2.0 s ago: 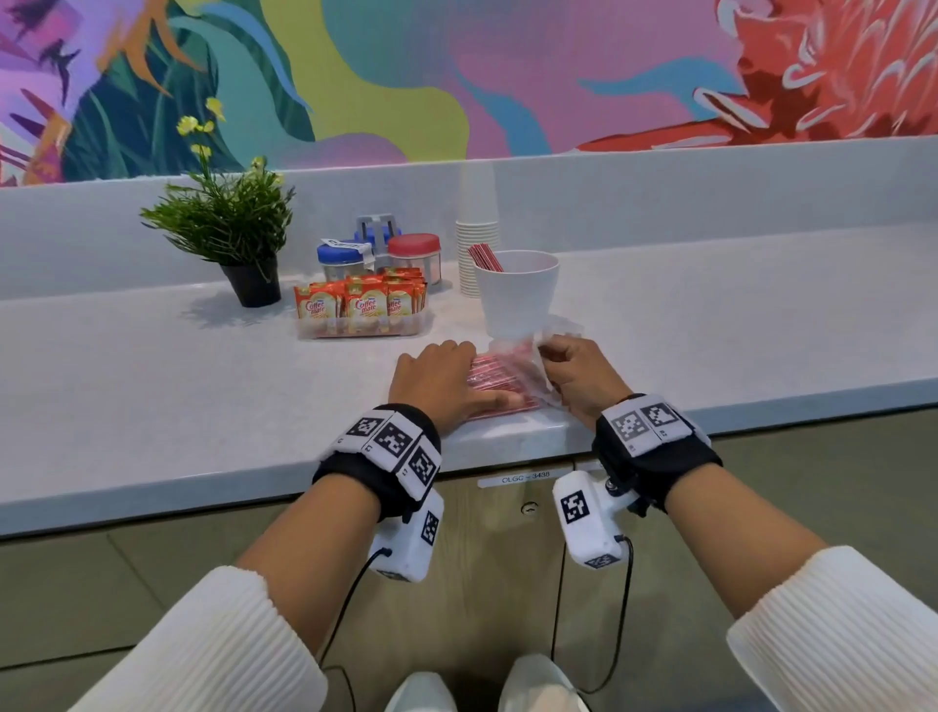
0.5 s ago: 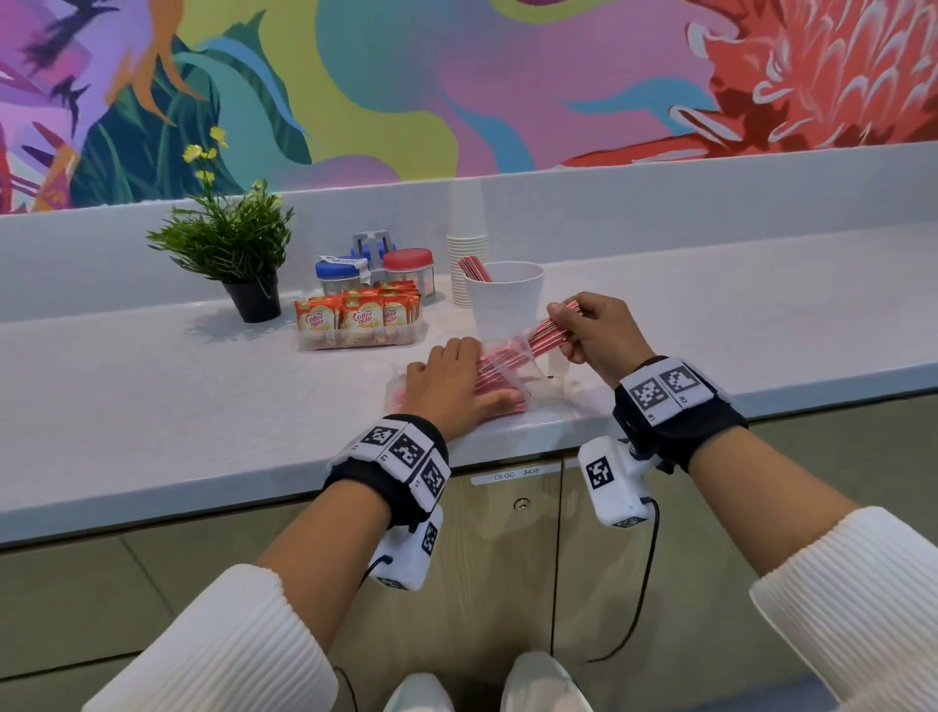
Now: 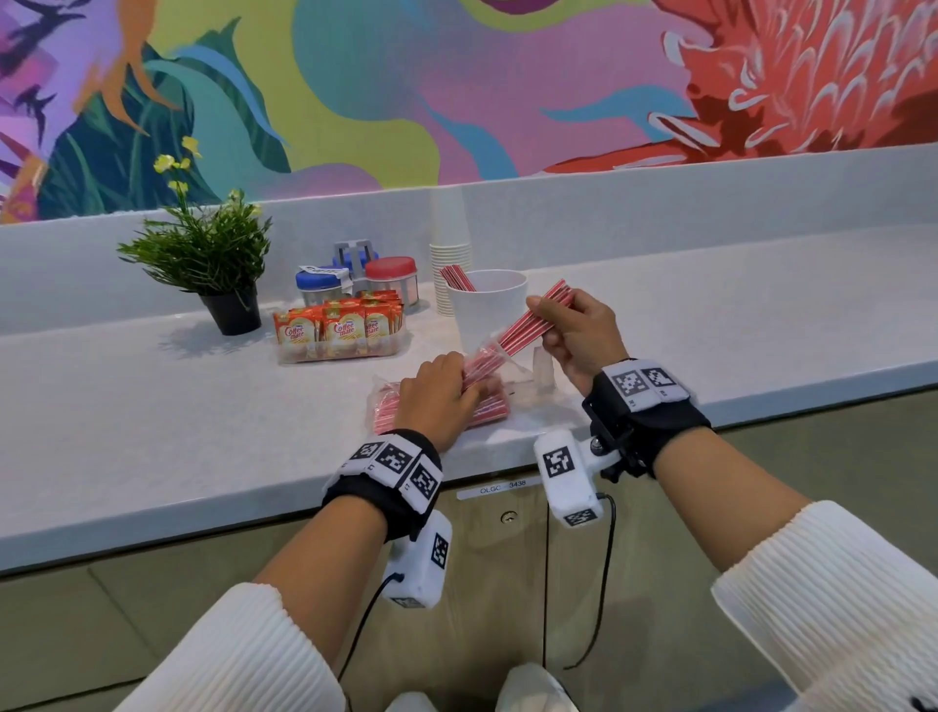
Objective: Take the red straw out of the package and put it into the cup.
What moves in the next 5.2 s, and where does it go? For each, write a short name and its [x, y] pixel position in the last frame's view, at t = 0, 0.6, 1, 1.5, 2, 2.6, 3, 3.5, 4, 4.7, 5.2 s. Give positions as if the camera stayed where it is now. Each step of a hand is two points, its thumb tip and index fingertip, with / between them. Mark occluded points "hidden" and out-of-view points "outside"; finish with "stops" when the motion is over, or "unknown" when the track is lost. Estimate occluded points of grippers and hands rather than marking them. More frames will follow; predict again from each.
bunch of red straws: [520, 332] [542, 303] [537, 312] [533, 272] [488, 187] [464, 262] [466, 279] [462, 270] [464, 280] [467, 284] hidden
left hand: [495, 374]/[464, 378] [469, 387]/[475, 352] [504, 412]/[485, 376] [486, 347]/[479, 329] [427, 249]/[422, 260] [438, 245]/[468, 262] [441, 247]/[463, 260] [446, 248]/[464, 243] [453, 258]/[469, 265] [452, 248]/[468, 263] [424, 199]/[428, 224]
right hand: [527, 301]/[547, 309] [520, 286]/[519, 310] [500, 290]/[520, 299] [498, 240]/[511, 265] [461, 172]/[464, 199] [449, 288]/[459, 284] [469, 300]/[487, 284] [455, 291]/[461, 284] [462, 269]/[462, 269] [471, 269]/[458, 261] [493, 244]/[474, 248]

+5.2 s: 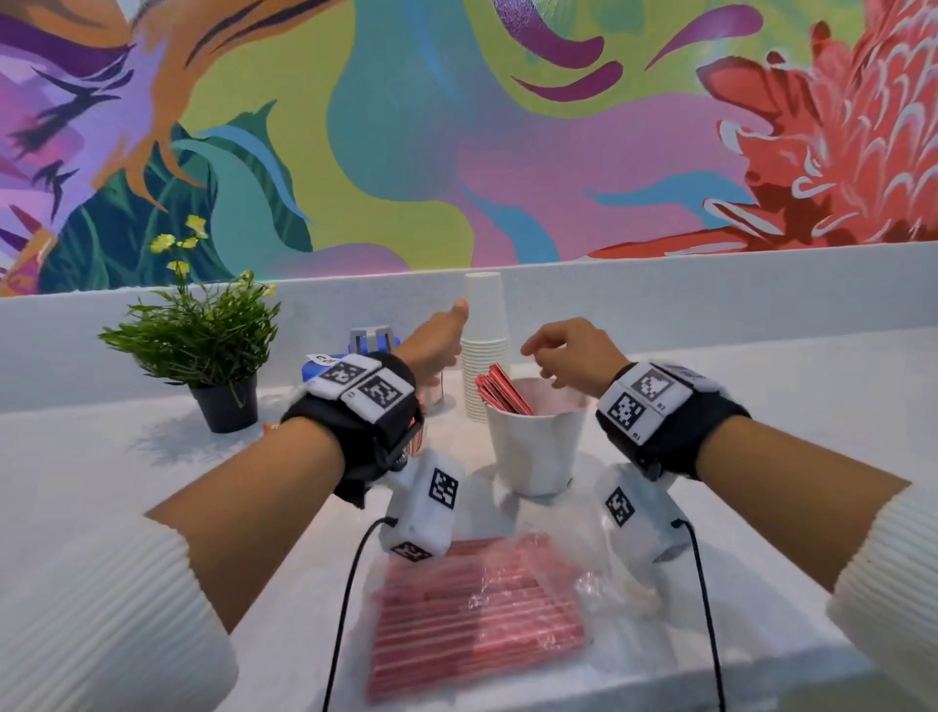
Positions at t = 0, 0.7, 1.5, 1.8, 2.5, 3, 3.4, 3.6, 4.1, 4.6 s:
clear plastic bag of red straws: [484, 606] [514, 576] [505, 565] [499, 568] [506, 573] [510, 578] [501, 570] [503, 577] [498, 576] [506, 587]
bunch of red straws: hidden hidden hidden hidden hidden hidden [506, 544] [511, 546] [529, 512] [593, 455]
left hand: [461, 297]/[463, 324] [533, 595]/[485, 550] [501, 573]/[451, 560] [492, 558]/[444, 557] [491, 571]/[451, 562] [503, 586]/[463, 557] [482, 569]/[444, 569] [492, 570]/[446, 566] [464, 553]/[440, 562] [471, 577]/[487, 532]
right hand: [546, 353]/[520, 355] [598, 583]/[600, 587] [549, 538]/[545, 551] [511, 556]/[523, 557] [565, 550]/[551, 550] [565, 567]/[545, 577] [563, 548]/[549, 534] [564, 531]/[553, 540] [537, 499]/[536, 510] [555, 422]/[557, 477]

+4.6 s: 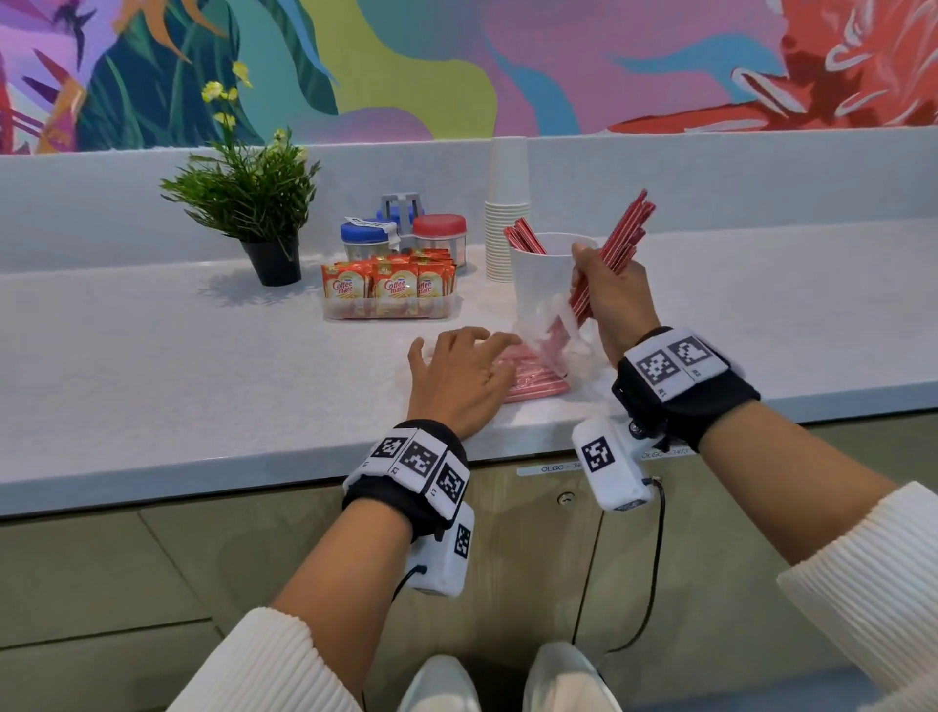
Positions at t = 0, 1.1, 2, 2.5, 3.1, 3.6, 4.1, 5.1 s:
clear plastic bag of red straws: [528, 370] [508, 372] [508, 372] [508, 372] [508, 372] [508, 372] [518, 373] [526, 364]
bunch of red straws: [602, 266] [587, 139] [531, 238] [528, 228] [524, 234] hidden hidden hidden
left hand: [505, 357]/[516, 333] [511, 195]/[510, 214] [505, 212]/[525, 228] [520, 193]/[533, 207] [517, 185]/[507, 208] [503, 192]/[506, 236] [501, 354]/[493, 351] [517, 356]/[490, 347]
right hand: [575, 244]/[574, 279] [565, 86]/[559, 151] [530, 262]/[548, 244] [513, 253]/[521, 246] [520, 255]/[531, 253] [572, 269]/[575, 277] [573, 348]/[560, 359] [540, 346]/[536, 340]

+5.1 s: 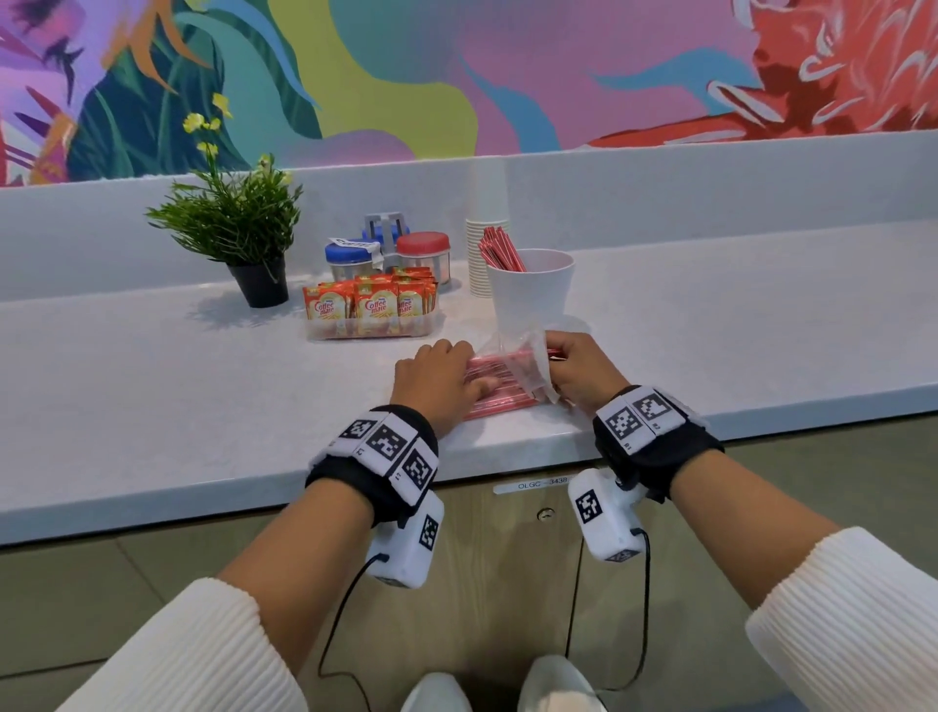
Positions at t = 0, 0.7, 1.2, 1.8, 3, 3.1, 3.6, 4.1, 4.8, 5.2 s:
clear plastic bag of red straws: [501, 382] [506, 394] [484, 399] [479, 351] [492, 301] [497, 314] [504, 348] [499, 345] [488, 338] [488, 338]
bunch of red straws: hidden hidden hidden hidden [537, 231] [555, 247] [603, 250] [580, 264] [505, 231] [513, 249]
left hand: [492, 374]/[467, 365] [506, 426]/[469, 385] [494, 408]/[468, 372] [491, 355]/[480, 355] [528, 298]/[522, 290] [528, 312]/[524, 306] [509, 343]/[508, 309] [507, 335]/[529, 314] [495, 255]/[489, 241] [476, 226]/[485, 234]
right hand: [514, 364]/[510, 358] [526, 388]/[512, 377] [505, 361]/[499, 374] [504, 301]/[508, 312] [516, 231]/[517, 237] [545, 235]/[546, 240] [600, 221]/[588, 245] [568, 236]/[565, 256] [495, 218]/[495, 248] [496, 237]/[519, 233]

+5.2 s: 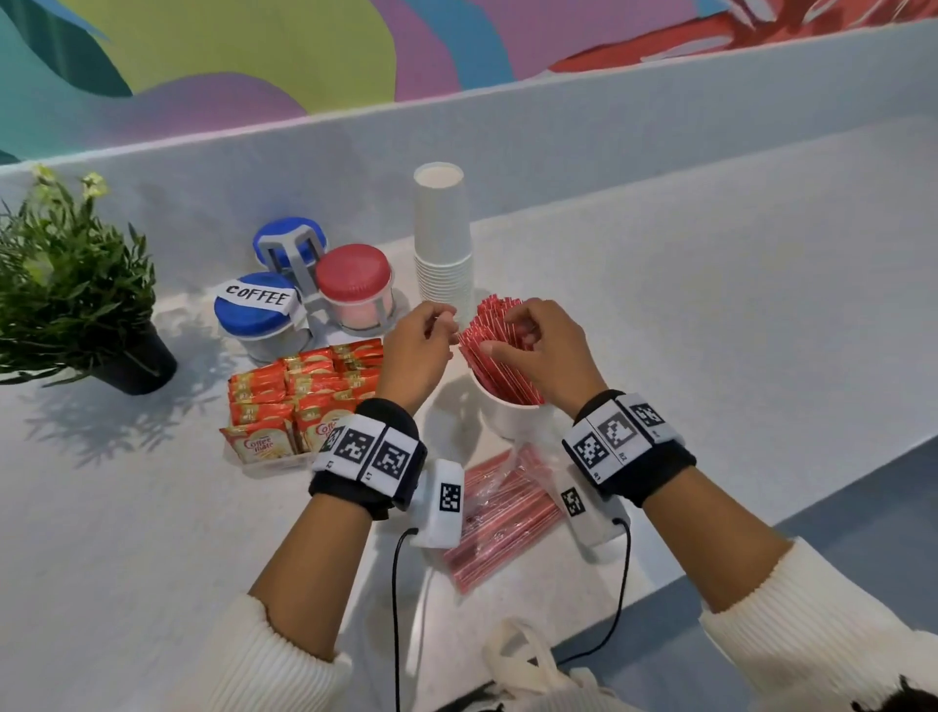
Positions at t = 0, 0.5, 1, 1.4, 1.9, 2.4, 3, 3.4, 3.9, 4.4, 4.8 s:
clear plastic bag of red straws: [498, 514] [498, 514] [498, 514] [498, 514] [526, 509] [512, 510] [517, 492] [540, 493] [533, 492] [538, 495] [544, 498]
bunch of red straws: hidden hidden hidden hidden hidden hidden hidden hidden [541, 464] [547, 461] [563, 455]
left hand: [446, 311]/[455, 307] [490, 341]/[487, 287] [499, 324]/[489, 285] [475, 310]/[447, 274] [519, 454]/[497, 451] [486, 493]/[430, 467] [446, 428]/[458, 423] [549, 511]/[516, 438] [532, 487]/[502, 448] [531, 486]/[494, 455] [555, 496]/[511, 437]
right hand: [480, 340]/[504, 316] [502, 381]/[501, 346] [498, 376]/[504, 341] [519, 349]/[526, 322] [575, 439]/[574, 447] [542, 456]/[538, 453] [584, 456]/[578, 474] [573, 452]/[563, 461] [567, 456]/[559, 445] [581, 435]/[571, 436] [581, 431]/[587, 432]

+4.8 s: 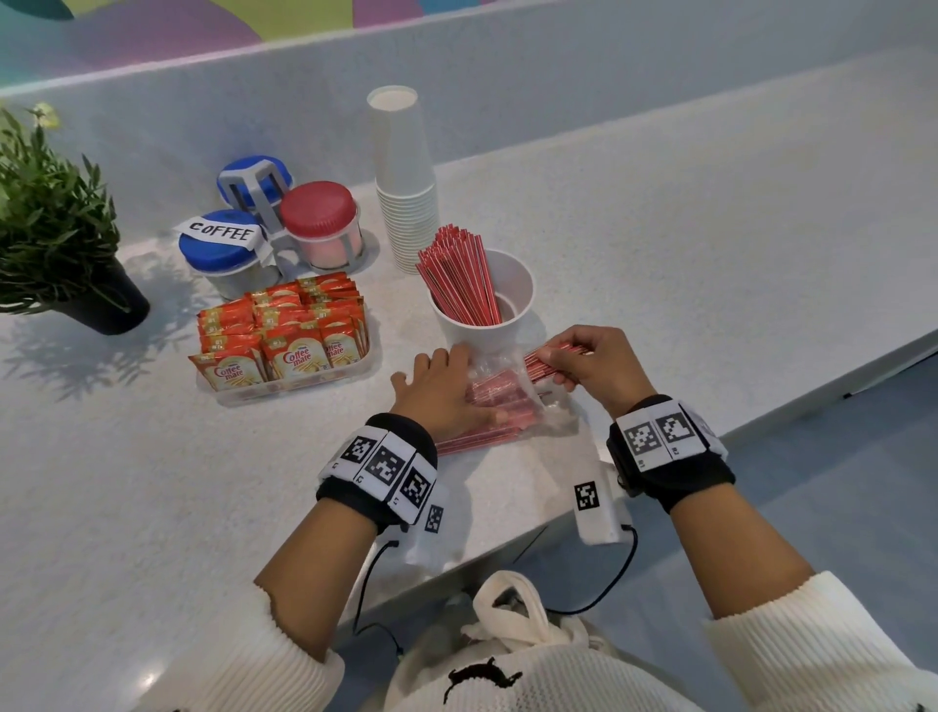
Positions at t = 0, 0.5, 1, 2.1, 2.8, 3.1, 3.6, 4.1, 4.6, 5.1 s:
clear plastic bag of red straws: [495, 408] [504, 404] [499, 411] [498, 419] [449, 405] stops
bunch of red straws: [520, 376] [539, 344] [578, 329] [573, 343] [530, 201] [453, 263] [465, 275] [461, 270] [463, 272] hidden
left hand: [512, 413]/[473, 363] [504, 384]/[503, 367] [512, 387]/[506, 383] [493, 446]/[501, 368] [440, 247]/[437, 250] [400, 251]/[418, 267] [398, 221]/[430, 231] [430, 242]/[445, 221] [440, 257]/[415, 230] [442, 265]/[412, 222]
right hand: [537, 353]/[542, 353] [550, 328]/[562, 315] [552, 323]/[556, 343] [531, 323]/[544, 343] [489, 153]/[499, 193] [421, 240]/[434, 258] [457, 249]/[478, 228] [446, 308]/[472, 266] [457, 300]/[473, 239] [482, 272]/[491, 232]

